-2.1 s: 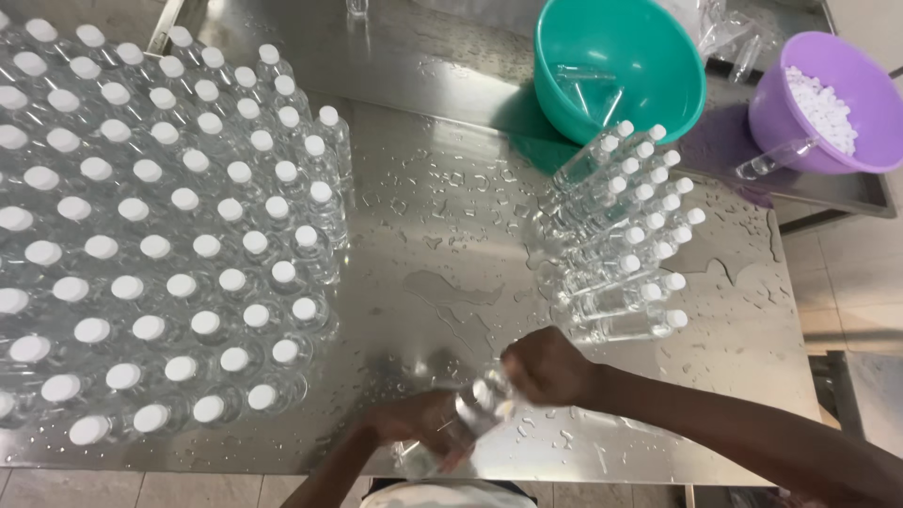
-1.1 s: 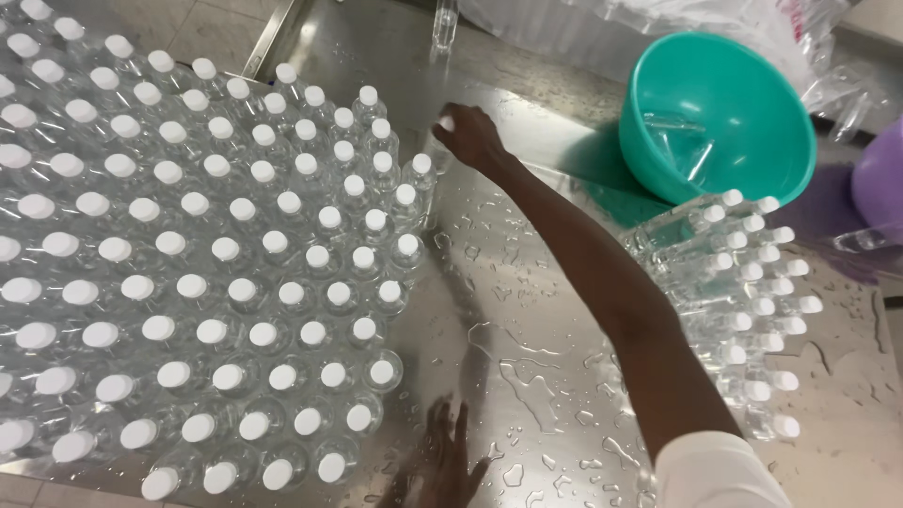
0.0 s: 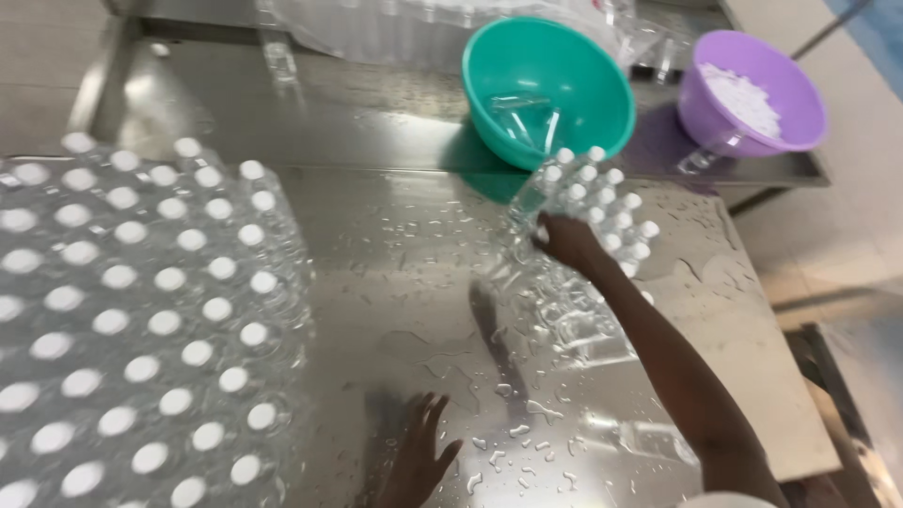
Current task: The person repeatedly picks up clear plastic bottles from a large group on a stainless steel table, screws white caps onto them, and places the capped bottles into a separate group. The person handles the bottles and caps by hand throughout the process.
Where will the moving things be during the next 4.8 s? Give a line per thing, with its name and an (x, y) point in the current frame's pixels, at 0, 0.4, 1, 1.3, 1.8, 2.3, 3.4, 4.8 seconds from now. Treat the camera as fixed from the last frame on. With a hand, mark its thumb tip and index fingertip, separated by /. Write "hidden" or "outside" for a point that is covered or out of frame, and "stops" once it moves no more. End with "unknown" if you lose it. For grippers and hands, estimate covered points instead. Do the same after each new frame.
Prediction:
clear bottle with white cap: (518, 260) (452, 393) (437, 434) (440, 464) (451, 472) (452, 482) (457, 423) hidden
left hand: (461, 439)/(447, 398) (474, 437)/(443, 380) (452, 455)/(440, 430) outside/(452, 445) outside/(452, 471) outside/(467, 456) (454, 456)/(443, 402) (420, 459)/(400, 416)
right hand: (531, 237)/(540, 224) (470, 344)/(460, 341) (477, 380)/(455, 347) (488, 417)/(475, 393) (506, 441)/(479, 403) (512, 462)/(497, 417) (488, 387)/(506, 400) (394, 295)/(379, 292)

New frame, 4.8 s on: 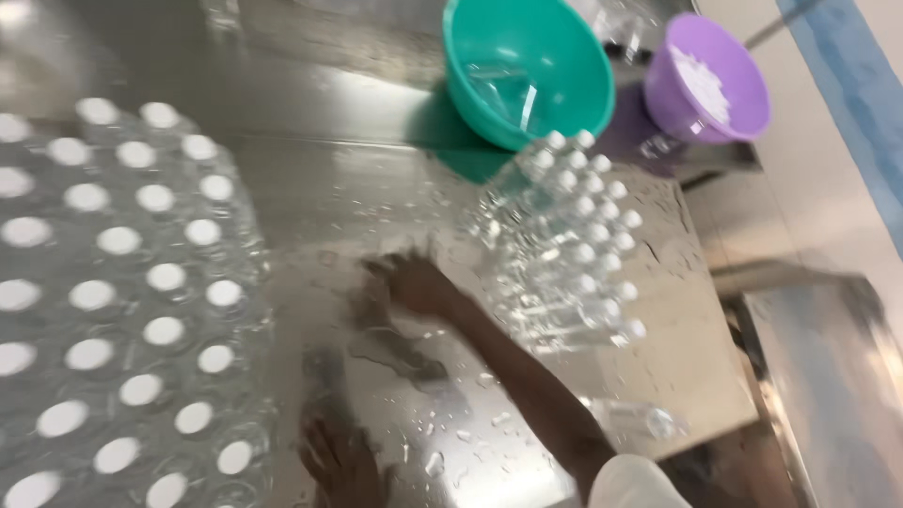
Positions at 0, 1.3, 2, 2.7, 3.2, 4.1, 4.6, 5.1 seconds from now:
clear bottle with white cap: hidden (399, 429) (439, 482) outside (445, 499) (436, 465) (333, 252) (263, 186)
left hand: (406, 452)/(383, 412) (426, 444)/(396, 413) outside/(467, 458) outside/(474, 488) outside/(461, 478) (440, 476)/(437, 433) (383, 422)/(325, 381) (411, 488)/(385, 446)
right hand: (380, 292)/(362, 289) (508, 398)/(494, 381) (513, 463)/(500, 427) outside/(525, 472) (501, 434)/(512, 441) (469, 406)/(482, 429) (316, 237)/(323, 218) (230, 158)/(253, 125)

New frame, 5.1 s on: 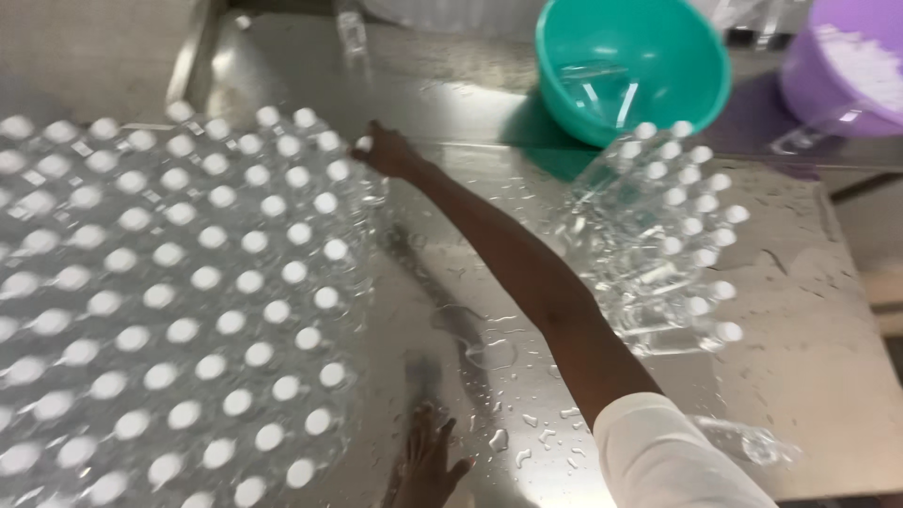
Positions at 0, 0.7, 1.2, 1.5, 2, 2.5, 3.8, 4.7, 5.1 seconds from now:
clear bottle with white cap: hidden (635, 255) (580, 305) (522, 396) (468, 403) (478, 409) (508, 456) (408, 296) (367, 243)
left hand: (471, 457)/(452, 415) (484, 426)/(475, 380) (554, 417)/(509, 340) (535, 430)/(526, 358) (489, 411)/(473, 381) (494, 428)/(491, 389) (515, 491)/(514, 435) (443, 411)/(408, 366) (477, 468)/(465, 431)
right hand: (347, 150)/(367, 125) (659, 255)/(674, 235) (594, 306)/(604, 288) (561, 350)/(551, 336) (578, 394)/(568, 383) (560, 386)/(552, 361) (538, 395)/(568, 423) (399, 276)/(407, 259) (352, 224)/(358, 220)

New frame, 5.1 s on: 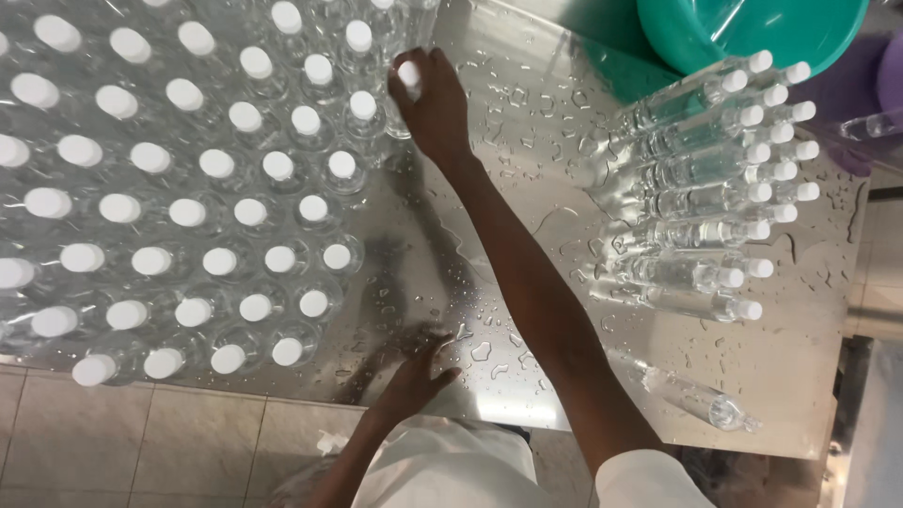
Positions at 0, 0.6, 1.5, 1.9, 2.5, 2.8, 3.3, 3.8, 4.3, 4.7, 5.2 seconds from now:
clear bottle with white cap: (672, 274) (672, 274) (672, 274) (672, 274) (663, 277) (584, 335) (502, 368) (503, 369) (505, 398) (494, 420) (504, 349)
left hand: (458, 370)/(452, 334) (491, 356)/(492, 334) (485, 360)/(486, 343) (496, 364)/(498, 341) (553, 372)/(550, 338) (569, 384)/(550, 292) (494, 387)/(504, 329) (490, 387)/(510, 338) (495, 425)/(526, 368) (492, 455)/(522, 368) (496, 378)/(511, 316)
right hand: (391, 72)/(398, 69) (373, 74)/(385, 57) (364, 73)/(391, 44) (499, 194)/(506, 170) (680, 276)/(693, 267) (597, 334)/(608, 322) (554, 374)/(561, 354) (564, 385)/(568, 357) (552, 403)/(563, 378) (552, 425)/(557, 374) (546, 310)/(563, 337)

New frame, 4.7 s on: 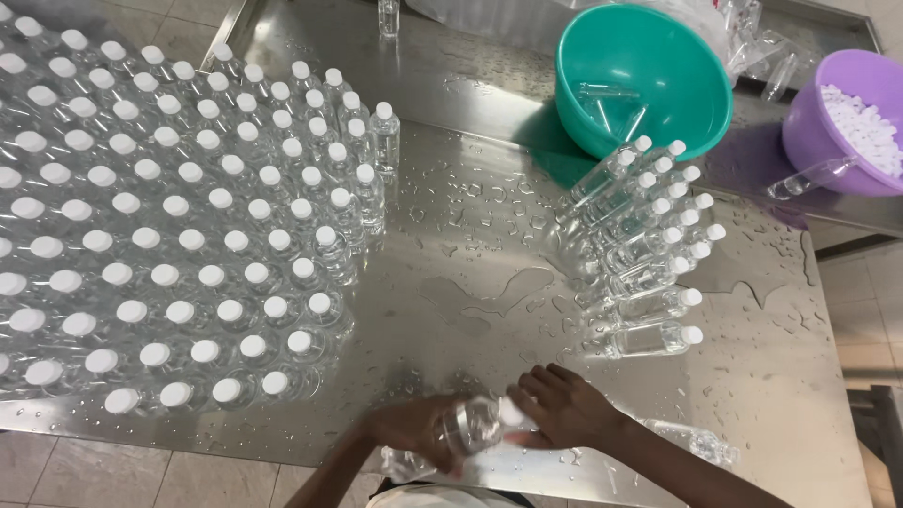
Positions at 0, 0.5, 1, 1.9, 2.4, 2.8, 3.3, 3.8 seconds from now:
clear bottle with white cap: (454, 433) (475, 388) (448, 288) (384, 178) stops
clear bottle with white cap: (650, 305) (650, 305) (650, 305) (647, 308) (608, 338) (497, 401) (448, 383) (446, 375)
left hand: (457, 472)/(489, 399) (472, 420)/(484, 362) (457, 319)/(435, 271) (436, 407)/(415, 353) (521, 416)/(504, 356) (507, 444)/(508, 377) (472, 377)/(455, 348) (467, 367)/(453, 335)
right hand: (511, 438)/(515, 395) (514, 353)/(533, 377) (454, 251)/(462, 253) (654, 307)/(672, 286) (621, 352)/(634, 340) (525, 391)/(530, 367) (548, 348)/(546, 339) (521, 342)/(516, 339)

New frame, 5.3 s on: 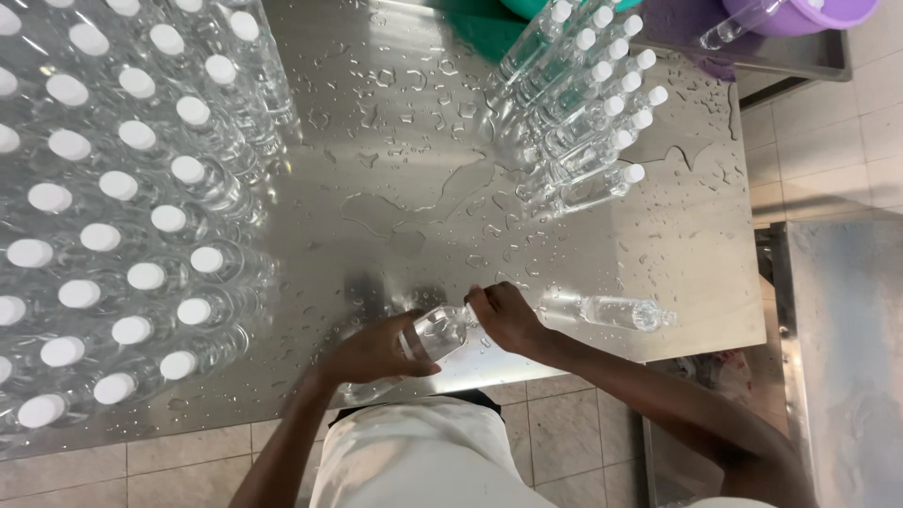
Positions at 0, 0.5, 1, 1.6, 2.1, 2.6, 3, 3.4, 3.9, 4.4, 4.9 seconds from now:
clear bottle with white cap: (420, 343) (399, 381) (374, 282) (235, 237) hidden hidden hidden hidden hidden hidden hidden
clear bottle with white cap: (591, 190) (591, 190) (591, 190) (591, 190) (591, 190) (593, 190) (523, 271) (418, 339) (399, 327) (414, 335) (444, 398)
left hand: (440, 377)/(427, 312) (402, 399)/(434, 379) (389, 292)/(380, 251) (351, 321)/(310, 296) (355, 315)/(342, 289) (477, 330)/(476, 291) (518, 321)/(493, 250) (415, 368)/(430, 312) (407, 350)/(418, 301) (421, 357)/(432, 310) (447, 419)/(488, 365)
right hand: (473, 295)/(489, 323) (460, 357)/(468, 337) (421, 235)/(425, 249) (207, 218)/(232, 207) (452, 236)/(451, 238) (603, 186)/(614, 173) (530, 283)/(534, 263) (469, 349)/(472, 318) (459, 302)/(492, 345) (474, 308)/(501, 335) (489, 446)/(502, 395)

